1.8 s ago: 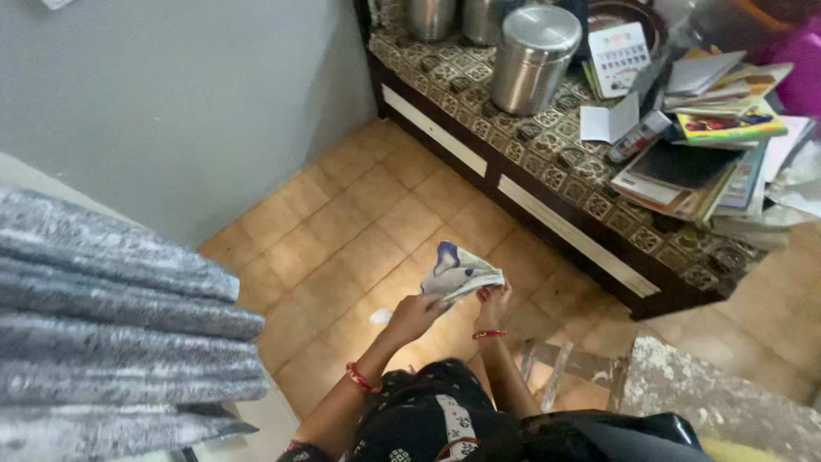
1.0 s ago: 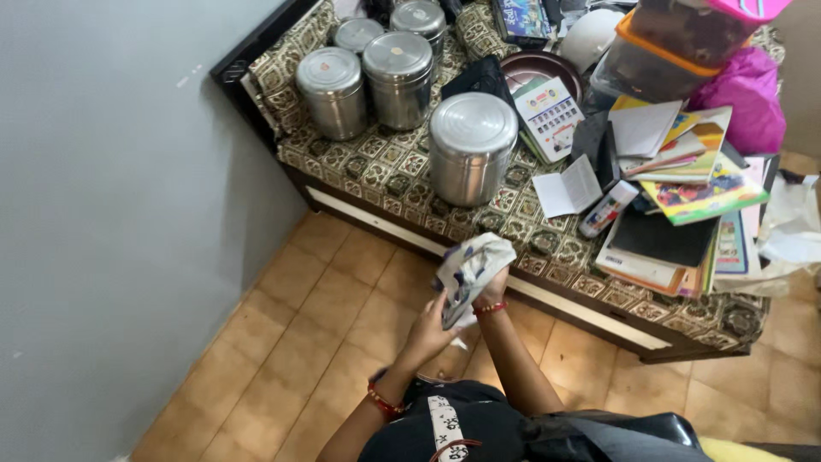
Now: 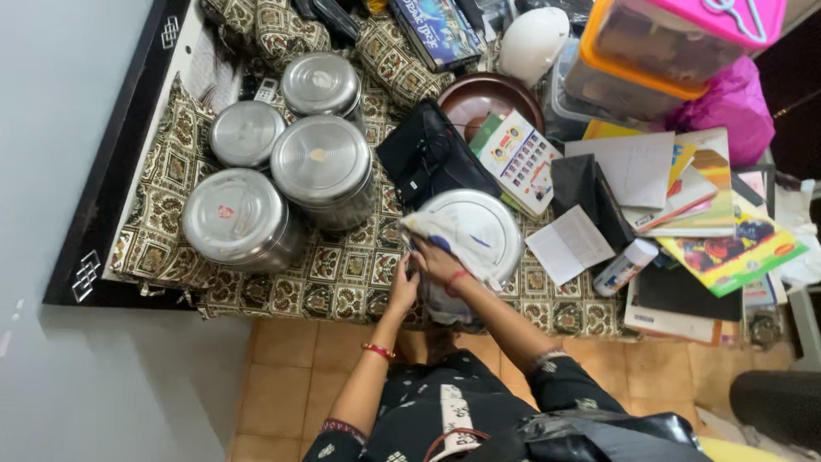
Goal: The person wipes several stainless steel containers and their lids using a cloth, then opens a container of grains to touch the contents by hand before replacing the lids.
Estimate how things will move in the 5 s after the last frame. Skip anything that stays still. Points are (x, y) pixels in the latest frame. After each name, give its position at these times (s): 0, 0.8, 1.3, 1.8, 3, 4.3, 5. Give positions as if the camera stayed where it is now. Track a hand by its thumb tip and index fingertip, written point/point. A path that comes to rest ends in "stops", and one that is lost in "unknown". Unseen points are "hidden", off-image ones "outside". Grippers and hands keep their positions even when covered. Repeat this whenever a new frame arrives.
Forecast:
white cloth with blue print: (454, 249) (442, 262) (476, 278) (474, 252) (464, 271) (473, 221) (465, 269)
large ribbed steel container with lid: (467, 246) (467, 245) (471, 248) (467, 232) (469, 238) (419, 247) (403, 270)
left hand: (422, 272)/(410, 252) (408, 240)/(408, 234) (437, 235)/(436, 209) (439, 226)/(438, 203) (440, 220)/(442, 203) (398, 199)/(390, 203) (355, 218)/(358, 238)
right hand: (413, 254)/(412, 233) (424, 243)/(431, 230) (468, 270)/(496, 255) (485, 198)/(496, 196) (518, 243)/(532, 246) (417, 203)/(420, 200) (453, 240)/(458, 236)

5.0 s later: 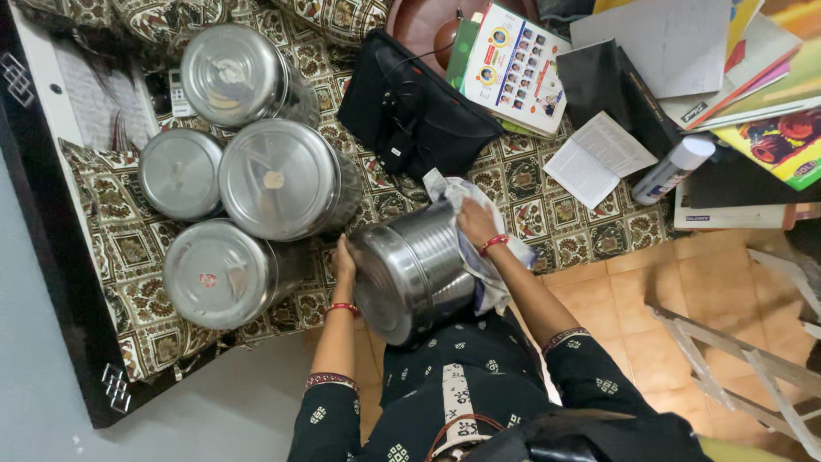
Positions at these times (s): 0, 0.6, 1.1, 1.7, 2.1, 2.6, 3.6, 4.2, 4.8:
white cloth with blue print: (482, 237) (435, 269) (499, 259) (487, 266) (485, 248) (486, 230) (472, 199) (434, 203) (436, 173)
large ribbed steel container with lid: (413, 272) (402, 299) (442, 305) (454, 331) (463, 324) (460, 314) (440, 257) (399, 269) (405, 261)
left hand: (341, 229)/(354, 242) (347, 243)/(356, 243) (388, 256)/(397, 254) (382, 295)/(389, 295) (390, 301)/(394, 299) (382, 298)/(387, 295) (367, 273)/(382, 280) (364, 269)/(327, 248) (359, 258)/(325, 247)
right hand: (459, 210)/(462, 198) (407, 337)/(401, 321) (437, 237)/(432, 233) (456, 311)/(448, 296) (409, 269)/(408, 267) (458, 250)/(453, 242) (473, 216)/(470, 197) (410, 254)/(414, 231) (413, 184)/(420, 176)

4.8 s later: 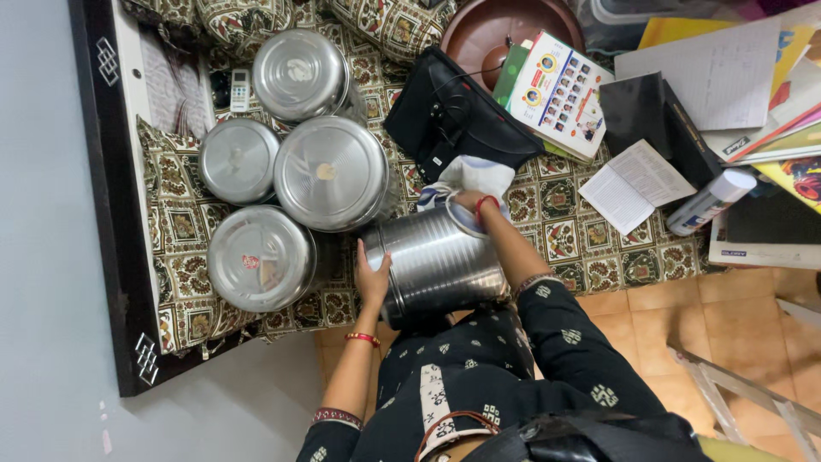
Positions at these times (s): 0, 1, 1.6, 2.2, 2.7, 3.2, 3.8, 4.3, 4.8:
white cloth with blue print: (470, 185) (481, 248) (499, 273) (525, 247) (520, 290) (620, 336) (538, 282) (508, 306) (528, 304)
large ribbed steel container with lid: (434, 262) (421, 271) (429, 268) (474, 237) (511, 237) (505, 242) (492, 243) (519, 233) (545, 218)
left hand: (389, 254)/(357, 239) (371, 277)/(345, 261) (384, 263)/(351, 258) (500, 260)/(502, 246) (496, 237)/(502, 230) (523, 233)/(524, 225) (517, 221)/(517, 205) (572, 183)/(559, 176) (621, 165)/(596, 158)
right hand: (447, 191)/(452, 186) (448, 207)/(439, 203) (485, 273)/(488, 265) (507, 228)/(515, 209) (551, 250)/(542, 259) (586, 302)/(574, 299) (540, 209)/(539, 193) (552, 289)/(555, 270) (558, 264)/(553, 245)

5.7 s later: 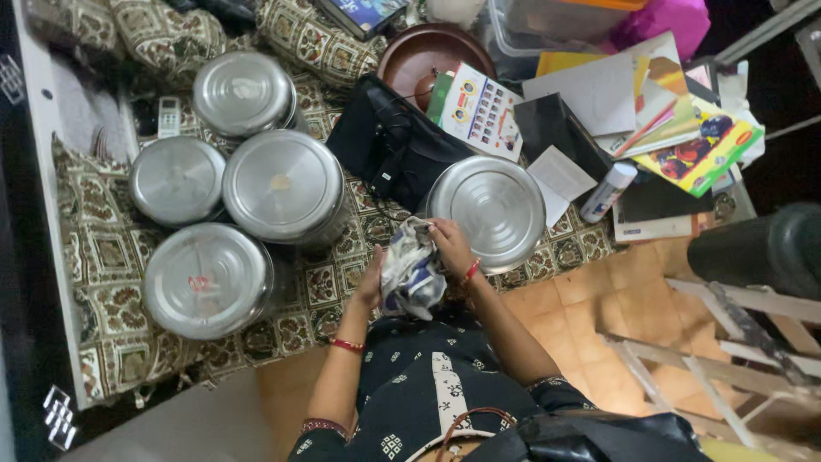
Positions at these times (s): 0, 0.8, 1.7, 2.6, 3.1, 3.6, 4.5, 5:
white cloth with blue print: (412, 269) (450, 246) (471, 235) (547, 211) (533, 230) (587, 184) (564, 227) (530, 196)
large ribbed steel container with lid: (482, 216) (482, 216) (455, 223) (498, 203) (511, 176) (516, 167) (508, 163) (496, 174)
left hand: (383, 248)/(405, 248) (470, 263)/(469, 262) (468, 271)/(428, 256) (514, 180)/(510, 172) (522, 151)/(514, 134) (542, 119)/(507, 109) (506, 146)/(495, 125) (486, 116)/(469, 122)
right hand: (433, 224)/(424, 218) (458, 241)/(444, 223) (462, 181)/(477, 155) (507, 241)/(490, 229) (536, 232)/(520, 221) (572, 135)/(579, 123) (541, 175)/(540, 172) (457, 197)/(462, 171)

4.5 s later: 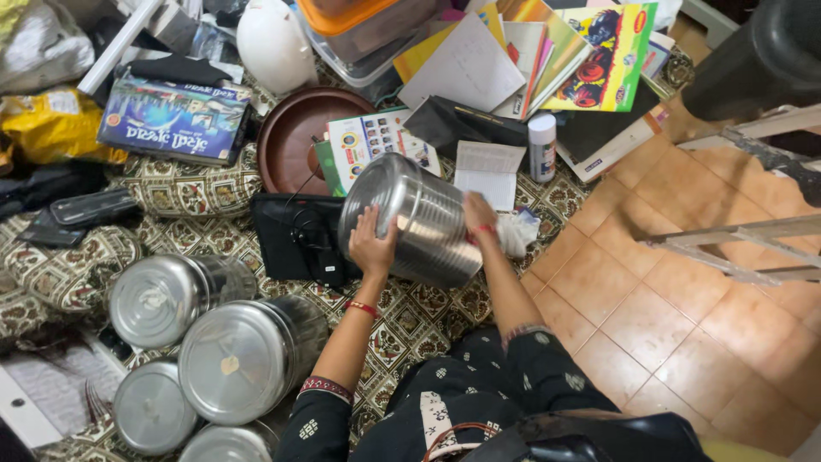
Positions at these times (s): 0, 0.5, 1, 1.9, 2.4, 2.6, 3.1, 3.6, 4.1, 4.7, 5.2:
white cloth with blue print: (513, 231) (453, 238) (444, 226) (468, 301) (479, 291) (470, 275) (461, 327) (446, 305) (498, 272) (514, 272) (502, 264)
large ribbed steel container with lid: (413, 223) (414, 232) (400, 251) (399, 265) (397, 265) (393, 266) (393, 265) (408, 256) (443, 247) (464, 246) (463, 243)
left hand: (396, 219)/(376, 204) (363, 202)/(358, 207) (354, 233)/(341, 220) (343, 249)/(335, 236) (336, 263)/(328, 249) (331, 274)/(321, 259) (331, 265)/(323, 254) (376, 243)/(355, 243) (464, 258)/(456, 244) (443, 268)/(402, 240) (420, 258)/(402, 240)
right hand: (462, 196)/(462, 191) (387, 280)/(374, 260) (370, 216)/(372, 193) (460, 265)/(443, 265) (451, 236)/(449, 225) (450, 214)/(433, 221) (443, 280)/(418, 275) (466, 250)/(450, 254) (503, 241)/(499, 233) (516, 273)/(516, 255) (432, 275)/(429, 245)

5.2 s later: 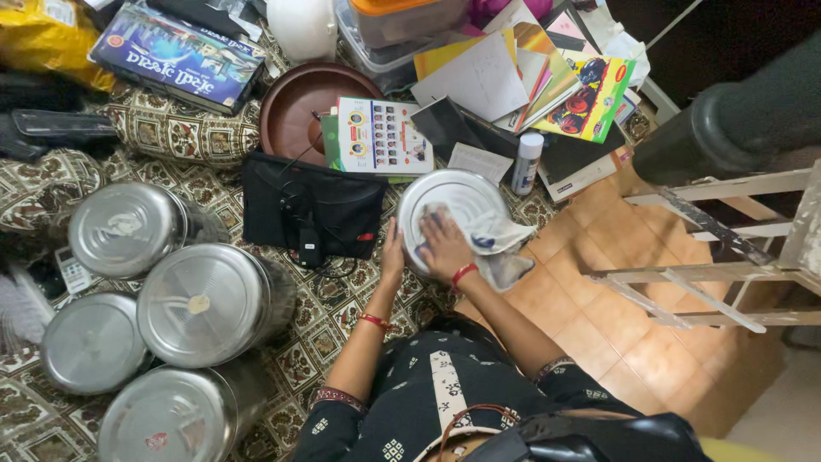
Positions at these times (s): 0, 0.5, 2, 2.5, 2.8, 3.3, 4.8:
white cloth with blue print: (490, 246) (491, 255) (475, 234) (457, 241) (484, 240) (459, 286) (458, 239)
right hand: (420, 248)/(422, 219) (465, 211)/(483, 183) (442, 214)/(444, 187) (402, 224)/(403, 201) (480, 189)/(498, 175) (473, 284)/(494, 266) (510, 217)/(534, 222)

